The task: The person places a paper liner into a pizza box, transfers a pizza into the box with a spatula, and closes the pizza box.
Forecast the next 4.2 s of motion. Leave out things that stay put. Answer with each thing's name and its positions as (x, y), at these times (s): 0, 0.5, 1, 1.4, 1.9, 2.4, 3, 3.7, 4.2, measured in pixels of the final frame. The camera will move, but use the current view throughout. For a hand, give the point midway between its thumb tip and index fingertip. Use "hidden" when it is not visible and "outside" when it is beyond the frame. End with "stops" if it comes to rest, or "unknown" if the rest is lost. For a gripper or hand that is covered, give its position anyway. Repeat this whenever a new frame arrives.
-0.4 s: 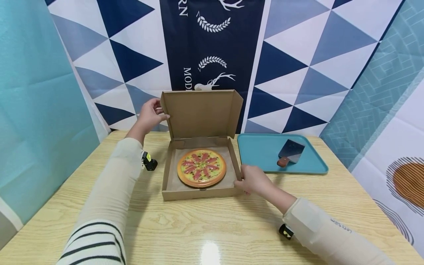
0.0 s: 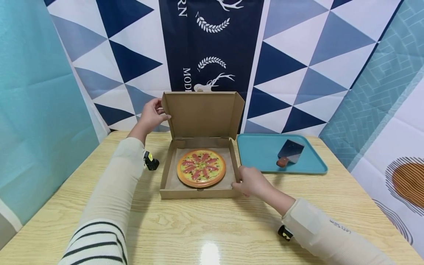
left hand: (176, 110) (175, 110) (179, 106) (178, 98) (173, 93) (171, 90) (172, 87) (171, 96) unknown
right hand: (243, 183) (244, 171) (250, 116) (257, 95) (251, 91) (245, 90) (242, 84) (238, 94) unknown

